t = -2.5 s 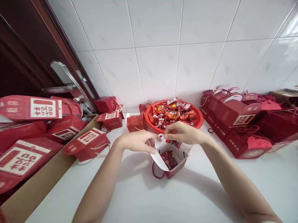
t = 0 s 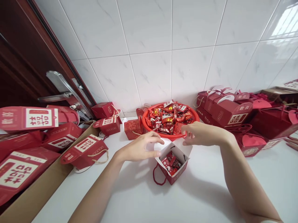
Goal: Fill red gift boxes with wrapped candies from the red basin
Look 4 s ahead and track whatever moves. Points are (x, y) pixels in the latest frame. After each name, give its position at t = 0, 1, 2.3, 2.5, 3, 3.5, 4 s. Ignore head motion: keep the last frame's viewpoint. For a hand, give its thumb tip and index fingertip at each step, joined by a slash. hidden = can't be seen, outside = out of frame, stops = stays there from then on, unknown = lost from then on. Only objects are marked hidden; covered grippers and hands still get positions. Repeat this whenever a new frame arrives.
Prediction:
red gift box with red cord handles: (172, 165) (169, 170) (169, 167) (170, 168) (173, 164) (240, 130) (249, 122)
left hand: (162, 153)/(164, 145) (164, 161)/(166, 155) (168, 163)/(169, 155) (169, 152)/(172, 138) (183, 193)/(190, 153) (169, 162)/(173, 152) (168, 160)/(174, 156)
right hand: (184, 143)/(187, 140) (179, 186)/(175, 165) (176, 148)/(184, 146) (174, 148)/(182, 147) (171, 147)/(170, 148) (288, 93)/(289, 102) (253, 105)/(257, 108)

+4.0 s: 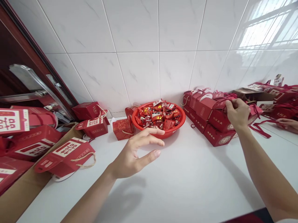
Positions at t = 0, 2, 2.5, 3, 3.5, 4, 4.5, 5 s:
red gift box with tan rope handles: (68, 159) (89, 157) (158, 160) (170, 159) (170, 164) (171, 158) (158, 160) (158, 157)
left hand: (159, 151)/(164, 147) (72, 167)/(82, 145) (150, 142)/(147, 153) (169, 146)/(164, 135) (154, 149)/(164, 150) (149, 153)/(160, 146) (138, 158)/(148, 144) (142, 157)/(147, 141)
right hand: (226, 101)/(228, 104) (177, 147)/(176, 149) (174, 153)/(170, 145) (171, 165)/(170, 141) (172, 166)/(173, 155) (187, 148)/(184, 144) (173, 149)/(168, 148) (171, 139)/(173, 147)

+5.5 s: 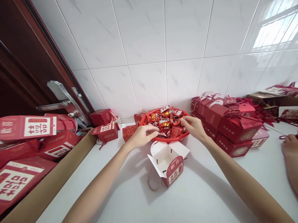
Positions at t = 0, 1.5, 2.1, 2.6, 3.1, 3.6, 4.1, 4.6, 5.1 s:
handful of red wrapped candies: hidden (170, 129) (174, 126) (175, 124) (175, 123) (173, 120) (176, 117) (181, 118) (184, 117)
left hand: (159, 133)/(160, 132) (166, 119)/(166, 122) (165, 120)/(165, 119) (165, 118)/(164, 118) (164, 118)/(163, 118) (165, 118)/(163, 119) (159, 116)/(159, 116) (167, 132)/(167, 129) (161, 133)/(166, 128)
right hand: (181, 120)/(184, 127) (168, 131)/(168, 128) (172, 124)/(171, 123) (172, 122)/(172, 122) (170, 120)/(171, 121) (168, 117)/(168, 118) (175, 115)/(178, 114) (180, 113)/(183, 112) (183, 112)/(186, 111)

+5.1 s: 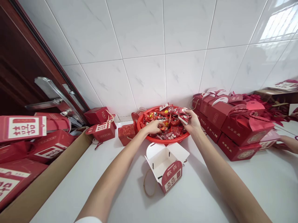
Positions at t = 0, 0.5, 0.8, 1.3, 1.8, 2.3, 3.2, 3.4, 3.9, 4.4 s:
handful of red wrapped candies: (183, 116) (183, 118) (181, 119) (178, 121) (174, 122) (177, 119) (177, 119) (176, 121) (169, 140) (165, 175)
small red wrapped candy: hidden hidden hidden hidden hidden (159, 127) (162, 120) (161, 124) (162, 173) hidden
left hand: (160, 132)/(165, 127) (160, 122)/(162, 119) (159, 119)/(161, 117) (162, 118)/(163, 117) (167, 121)/(168, 119) (162, 121)/(165, 119) (161, 118)/(161, 112) (161, 124)/(162, 118) (153, 151)/(159, 146) (148, 164)/(158, 150)
right hand: (183, 110)/(186, 109) (183, 111)/(185, 110) (179, 112)/(181, 111) (173, 112)/(174, 114) (165, 126)/(167, 119) (173, 116)/(176, 112) (171, 118)/(172, 113) (170, 123)/(170, 116) (161, 149)/(158, 146) (152, 143)/(158, 141)

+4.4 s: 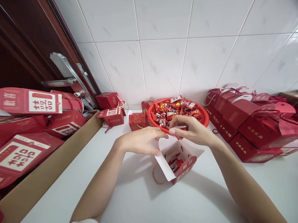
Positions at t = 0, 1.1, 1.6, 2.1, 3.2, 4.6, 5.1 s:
red gift box with tan rope handles: (177, 164) (176, 164) (176, 169) (176, 169) (177, 168) (185, 161) (227, 141)
left hand: (160, 153)/(169, 141) (161, 165)/(165, 153) unknown
right hand: (169, 133)/(173, 131) (190, 150)/(205, 148) (187, 170)/(197, 160) (183, 195)/(190, 175) (179, 171)/(176, 153) (184, 138)/(194, 146) (273, 95)/(262, 108)

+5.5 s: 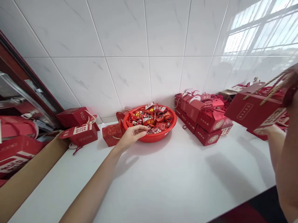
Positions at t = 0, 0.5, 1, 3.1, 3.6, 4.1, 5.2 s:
red gift box with tan rope handles: (218, 119) (245, 111) (227, 121) (224, 115) stops
red gift box with white label: (82, 134) (82, 134) (82, 134) (75, 136) (128, 143) (157, 161) (154, 161)
left hand: (150, 132)/(149, 130) (149, 132)/(148, 131) (148, 132)/(148, 132) (65, 131)/(63, 130) (116, 154)/(124, 154) (152, 173)/(161, 166) (143, 157)/(147, 149)

